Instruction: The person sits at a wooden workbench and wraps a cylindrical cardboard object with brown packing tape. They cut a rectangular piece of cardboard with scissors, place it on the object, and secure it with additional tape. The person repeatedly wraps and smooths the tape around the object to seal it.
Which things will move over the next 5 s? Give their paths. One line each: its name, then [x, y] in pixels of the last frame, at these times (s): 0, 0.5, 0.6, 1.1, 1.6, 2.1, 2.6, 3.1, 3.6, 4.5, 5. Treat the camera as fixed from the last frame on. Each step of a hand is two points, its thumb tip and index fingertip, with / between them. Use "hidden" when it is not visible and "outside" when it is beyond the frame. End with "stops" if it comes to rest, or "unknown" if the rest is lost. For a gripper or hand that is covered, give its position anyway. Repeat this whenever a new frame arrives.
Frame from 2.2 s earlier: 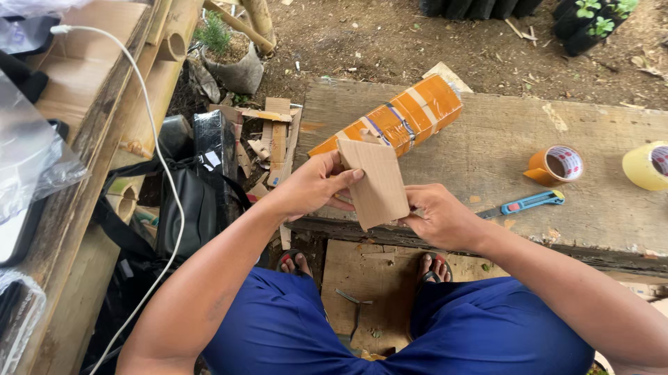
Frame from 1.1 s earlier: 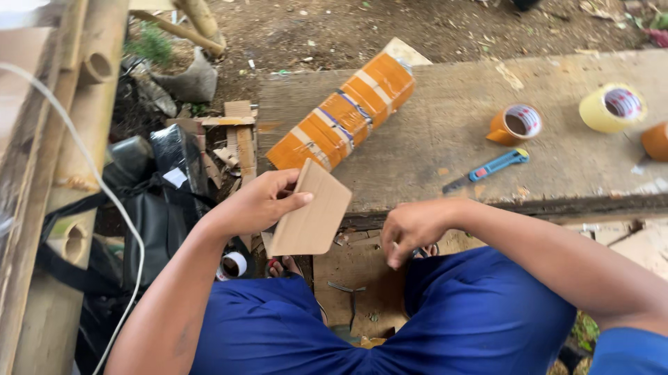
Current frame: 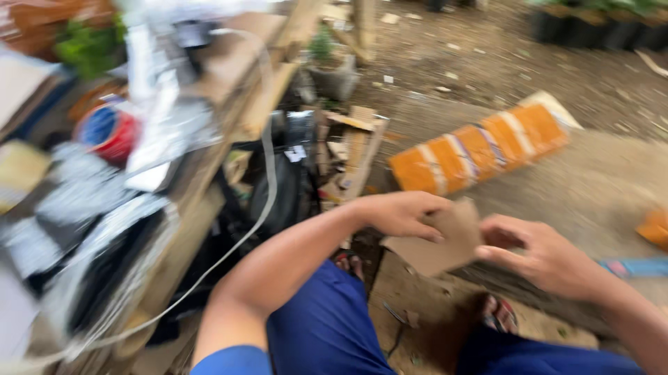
flat brown cardboard piece: [440, 241] [499, 193] [505, 192] [486, 211] [486, 211] [486, 211] [486, 211] [486, 211] [486, 211] [486, 211] [486, 247]
orange-handled scissors: hidden [78, 105] [78, 105] [78, 105] [78, 105] [79, 101] [2, 49] [320, 71] [667, 95] outside [571, 172]
left hand: [440, 243]/[450, 226] [450, 215]/[439, 223] [449, 221]/[430, 228] outside [100, 115]/[82, 97] [103, 115]/[81, 101] outside unknown
right hand: [482, 253]/[475, 242] [535, 173]/[526, 178] [538, 164]/[526, 169] [513, 200]/[532, 177] [498, 219]/[504, 203] [497, 222]/[499, 209] [493, 221]/[495, 209] [566, 163]/[490, 145] [667, 140]/[632, 134] [599, 189]/[632, 160] [558, 204]/[552, 187]

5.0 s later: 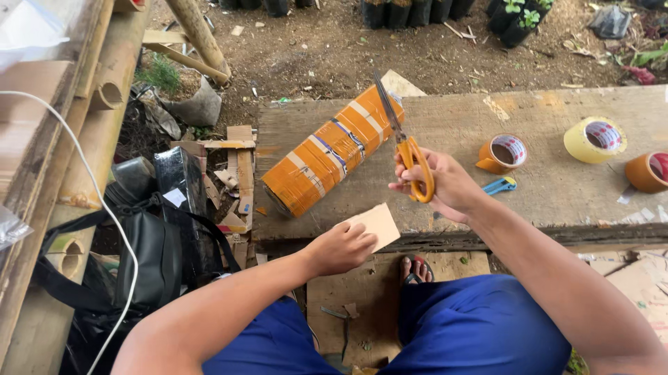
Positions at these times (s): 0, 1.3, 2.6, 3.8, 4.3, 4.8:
flat brown cardboard piece: [373, 228] [299, 163] [288, 162] [302, 169] [306, 169] [330, 224]
orange-handled scissors: [404, 144] [392, 166] [362, 202] [371, 198] [386, 177] [386, 167]
left hand: [360, 251]/[366, 239] [286, 164]/[298, 154] [279, 168]/[296, 148] [291, 176]/[308, 156] [300, 182]/[284, 156] [329, 221]/[335, 207]
right hand: [407, 173]/[400, 159] [392, 181]/[378, 175] [360, 217]/[367, 219] [360, 214]/[382, 219] [381, 192]/[380, 205] [358, 206]/[373, 194]

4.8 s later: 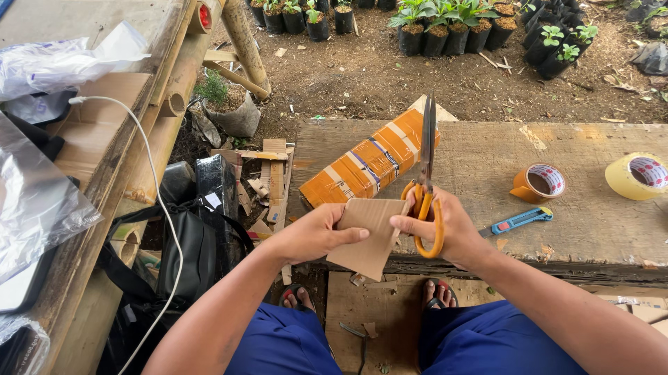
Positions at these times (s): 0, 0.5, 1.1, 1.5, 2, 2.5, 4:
flat brown cardboard piece: [367, 235] [371, 196] [321, 164] [342, 178] [345, 178] [340, 177] [354, 203]
orange-handled scissors: [426, 185] [435, 181] [397, 221] [396, 221] [398, 222] [400, 222] [409, 240]
left hand: [365, 233]/[371, 220] [354, 189]/[366, 184] [306, 161]/[313, 153] [325, 174]/[339, 164] [328, 176]/[344, 165] [326, 176]/[340, 163] [348, 188]/[358, 184]
right hand: [394, 221]/[408, 211] [404, 206]/[409, 204] [398, 224]/[402, 243] [391, 231]/[397, 240] [389, 234]/[404, 238] [390, 233]/[407, 239] [390, 236]/[406, 244]

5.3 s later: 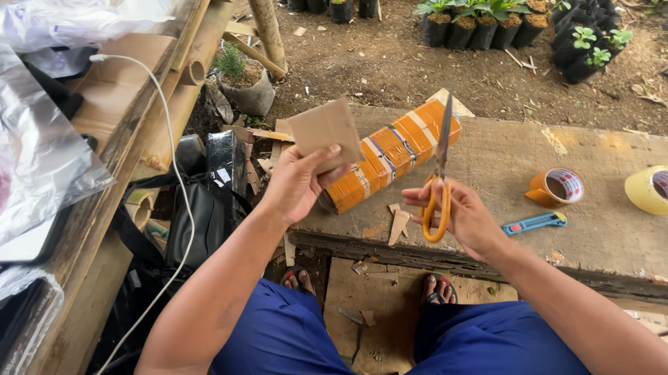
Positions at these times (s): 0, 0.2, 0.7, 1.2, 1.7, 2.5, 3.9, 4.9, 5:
flat brown cardboard piece: [327, 136] [324, 140] [343, 146] [352, 155] [352, 155] [363, 171] [366, 182] [366, 190] [365, 188]
orange-handled scissors: [439, 177] [423, 202] [410, 211] [411, 211] [414, 213] [416, 213] [420, 204] [431, 193] [428, 195]
left hand: [337, 150]/[338, 142] [337, 150]/[335, 142] [351, 155]/[356, 150] [359, 162]/[367, 157] [362, 164]/[365, 161] [374, 179]/[381, 175] [369, 177]/[378, 171] [368, 200]/[367, 181] [366, 198]/[366, 183]
right hand: [435, 184]/[422, 199] [411, 211]/[414, 214] [396, 218]/[405, 223] [400, 213]/[406, 222] [399, 217]/[416, 223] [403, 217]/[415, 225] [413, 219]/[414, 215] [430, 199]/[427, 210] [424, 202]/[424, 211]

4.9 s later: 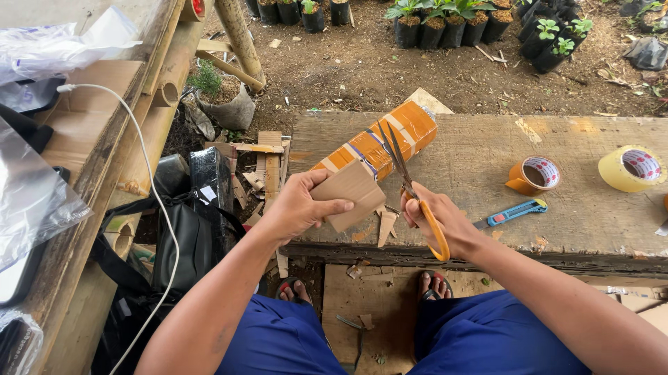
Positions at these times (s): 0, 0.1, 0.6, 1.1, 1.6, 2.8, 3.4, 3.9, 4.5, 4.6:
flat brown cardboard piece: [349, 196] [347, 194] [343, 187] [342, 184] [341, 185] [343, 185] [345, 185] [339, 201] [376, 217] [379, 209]
orange-handled scissors: [411, 194] [409, 195] [406, 209] [407, 197] [404, 209] [406, 209] [408, 203] [456, 189] [462, 202] [462, 202]
left hand: [351, 206]/[349, 187] [349, 204]/[348, 190] [342, 190]/[346, 184] [341, 186]/[336, 166] [341, 190]/[347, 179] [343, 188]/[347, 180] [344, 189]/[345, 178] [335, 200]/[339, 191] [362, 220]/[367, 210] [364, 221]/[366, 204]
right hand: [410, 200]/[410, 211] [405, 203]/[407, 212] [390, 218]/[405, 216] [399, 206]/[408, 219] [386, 220]/[402, 219] [392, 224]/[407, 219] [398, 204]/[404, 220] [436, 196]/[465, 207] [382, 222]/[378, 207] [388, 218]/[380, 206]

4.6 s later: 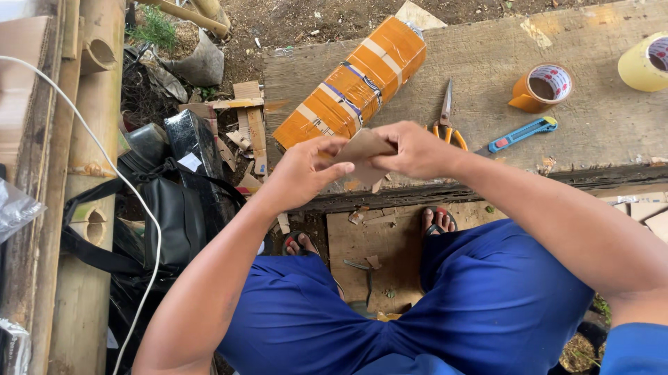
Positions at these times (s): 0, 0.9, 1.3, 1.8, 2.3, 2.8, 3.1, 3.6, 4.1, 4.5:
flat brown cardboard piece: [364, 154] [346, 222] [450, 130] [447, 81] [439, 90] [380, 188] [403, 205] [409, 224] [402, 210] [407, 209]
long cardboard package wrapped in orange-brown tape: [351, 89] [349, 94] [343, 59] [343, 92] [348, 138] [376, 188] [393, 202] [394, 211] [389, 196] [388, 188]
left hand: [348, 170]/[350, 150] [328, 172]/[264, 102] [347, 88]/[226, 7] [369, 138]/outside [393, 185]/[291, 26] [391, 233]/[357, 167] [402, 263]/[378, 192] [396, 273]/[393, 242] [393, 267]/[385, 243] [380, 241]/[382, 244]
right hand: [375, 163]/[366, 150] [368, 214]/[355, 211] [461, 133]/[457, 117] [460, 86]/[465, 61] [470, 68]/[470, 40] [394, 163]/[384, 108] [415, 172]/[393, 134] [423, 209]/[393, 157] [417, 192]/[383, 147] [413, 189]/[384, 149]

